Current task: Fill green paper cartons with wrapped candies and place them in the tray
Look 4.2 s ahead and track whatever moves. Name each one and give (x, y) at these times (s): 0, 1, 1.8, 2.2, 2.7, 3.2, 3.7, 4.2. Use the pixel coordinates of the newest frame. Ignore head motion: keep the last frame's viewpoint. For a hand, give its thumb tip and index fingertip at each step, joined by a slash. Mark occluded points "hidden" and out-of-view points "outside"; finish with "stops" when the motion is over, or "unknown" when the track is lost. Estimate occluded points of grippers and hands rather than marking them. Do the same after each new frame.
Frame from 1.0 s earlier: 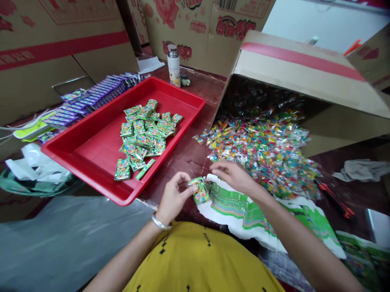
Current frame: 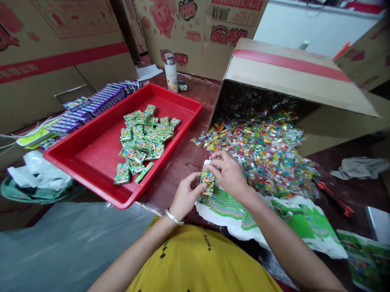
green paper carton: (208, 179) (210, 184) (177, 131) (147, 124) stops
green paper carton: hidden hidden (205, 193) (204, 192) (207, 192) (212, 195) (215, 187) (215, 187)
left hand: (209, 185)/(208, 177) (212, 183)/(206, 168) (184, 135)/(179, 119) (206, 203)/(200, 169) (205, 193)/(206, 190) (213, 205)/(220, 188) (216, 185)/(211, 177) (214, 189)/(210, 174)
right hand: (208, 165)/(208, 169) (212, 171)/(215, 171) (210, 173)/(219, 140) (209, 182)/(210, 179) (218, 175)/(218, 177) (213, 199)/(216, 191) (220, 183)/(224, 180) (220, 180)/(221, 173)

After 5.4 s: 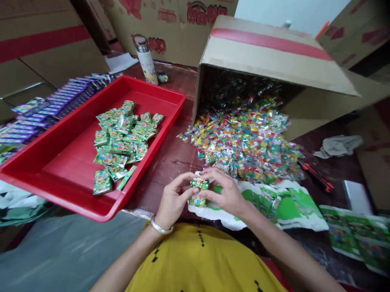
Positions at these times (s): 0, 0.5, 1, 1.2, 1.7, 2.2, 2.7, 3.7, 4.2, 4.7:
green paper carton: (199, 191) (186, 169) (199, 176) (201, 178) (202, 182) (200, 184) (198, 182) hidden hidden hidden
green paper carton: hidden (196, 191) hidden hidden hidden hidden hidden (197, 185) (200, 186) (201, 184)
wrapped candy: hidden (224, 156) (211, 157) (204, 164) hidden hidden hidden hidden hidden hidden
left hand: (197, 187)/(194, 178) (189, 177)/(185, 165) (200, 184)/(200, 173) (202, 182)/(203, 172) (207, 185)/(203, 171) (202, 186)/(197, 169) (201, 183)/(195, 170) (193, 188)/(191, 181) (201, 189)/(206, 175) (202, 183)/(204, 178)
right hand: (203, 188)/(203, 177) (225, 160)/(221, 156) (220, 155)/(216, 154) (210, 163)/(204, 160) (208, 173)/(207, 174) (203, 171)/(207, 171) (197, 198)/(197, 168) (205, 170)/(205, 173) (208, 187)/(204, 173) (209, 183)/(210, 174)

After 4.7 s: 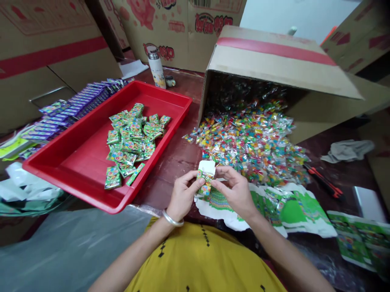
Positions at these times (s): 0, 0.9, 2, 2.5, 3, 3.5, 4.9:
green paper carton: (205, 182) (207, 187) (200, 172) (209, 173) (209, 176) (209, 178) (148, 105)
wrapped candy: hidden hidden (229, 129) (214, 157) hidden hidden hidden
left hand: (206, 180)/(208, 176) (205, 182)/(200, 171) (198, 177)/(197, 168) (207, 181)/(207, 174) (212, 184)/(207, 167) (209, 184)/(201, 167) (200, 188)/(196, 177)
right hand: (212, 180)/(214, 172) (208, 174)/(212, 174) (228, 130)/(225, 129) (215, 162)/(209, 161) (215, 171)/(214, 169) (210, 169)/(214, 169) (210, 170)/(212, 173)

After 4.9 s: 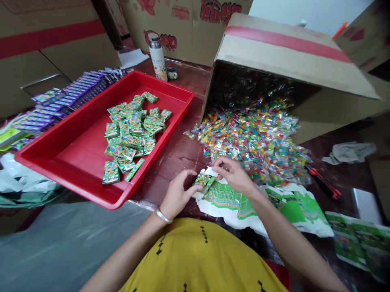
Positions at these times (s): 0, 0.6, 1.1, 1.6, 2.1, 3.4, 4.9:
green paper carton: (204, 180) (208, 183) (206, 183) (212, 186) (209, 186) (190, 167) (210, 181)
left hand: (202, 186)/(198, 175) (208, 196)/(213, 173) (210, 181)/(209, 176) (207, 185)/(206, 169) (207, 180)/(200, 172) (186, 173)/(181, 162) (210, 181)/(202, 165)
right hand: (213, 168)/(215, 171) (212, 190)/(210, 177) (214, 180)/(218, 175) (216, 177)/(216, 166) (214, 173)/(216, 171) (218, 157)/(212, 158) (211, 168)/(216, 170)

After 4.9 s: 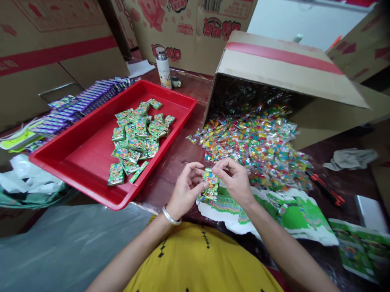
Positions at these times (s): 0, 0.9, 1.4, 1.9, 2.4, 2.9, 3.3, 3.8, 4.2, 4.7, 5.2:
green paper carton: (210, 182) (165, 144) (141, 125) stops
green paper carton: (204, 192) (204, 192) (206, 188) (209, 184) (211, 185) (213, 185) (212, 189) (211, 188) (211, 185) (200, 173) (206, 172)
wrapped candy: hidden hidden hidden hidden hidden hidden hidden hidden hidden (233, 138) (241, 138)
left hand: (210, 183)/(203, 168) (177, 128)/(163, 102) (206, 199)/(200, 171) (208, 188)/(213, 177) (212, 187)/(217, 182) (211, 185)/(211, 172) (211, 183)/(204, 171) (210, 185)/(208, 168) (205, 181)/(197, 177) (203, 182)/(204, 172) (206, 176)/(206, 168)
right hand: (212, 170)/(216, 172) (229, 163)/(227, 164) (210, 173)/(209, 175) (222, 172)/(217, 163) (219, 181)/(225, 174) (218, 177)/(217, 170) (214, 176)/(220, 174) (213, 170)/(218, 177) (231, 155)/(229, 153) (232, 143)/(232, 137) (242, 136)/(241, 136)

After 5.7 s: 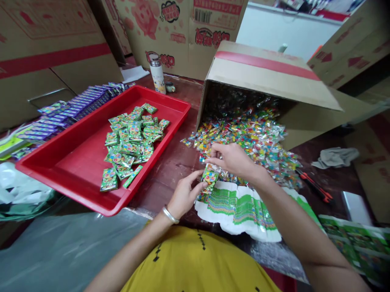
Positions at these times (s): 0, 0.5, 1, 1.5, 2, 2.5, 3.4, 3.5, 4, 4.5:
green paper carton: (210, 177) (208, 177) (207, 177) (204, 183) (204, 185) (152, 125) (140, 128) stops
green paper carton: (200, 192) (200, 192) (200, 192) (200, 192) (200, 192) (200, 192) (203, 189) (203, 186) (204, 185) (208, 189)
left hand: (207, 183)/(210, 173) (207, 184)/(208, 173) (208, 183)/(207, 171) (205, 184)/(200, 170) (205, 182)/(203, 171) (164, 133)/(150, 110) (203, 192)/(206, 183) (203, 190)/(207, 177) (207, 187)/(210, 182) (207, 190)/(201, 171)
right hand: (207, 162)/(212, 160) (214, 166)/(211, 165) (215, 174)/(213, 174) (207, 175)/(210, 171) (208, 185)/(207, 177) (215, 167)/(217, 147) (214, 172)/(211, 170) (214, 176)/(209, 165) (213, 184)/(217, 176) (215, 182)/(215, 173)

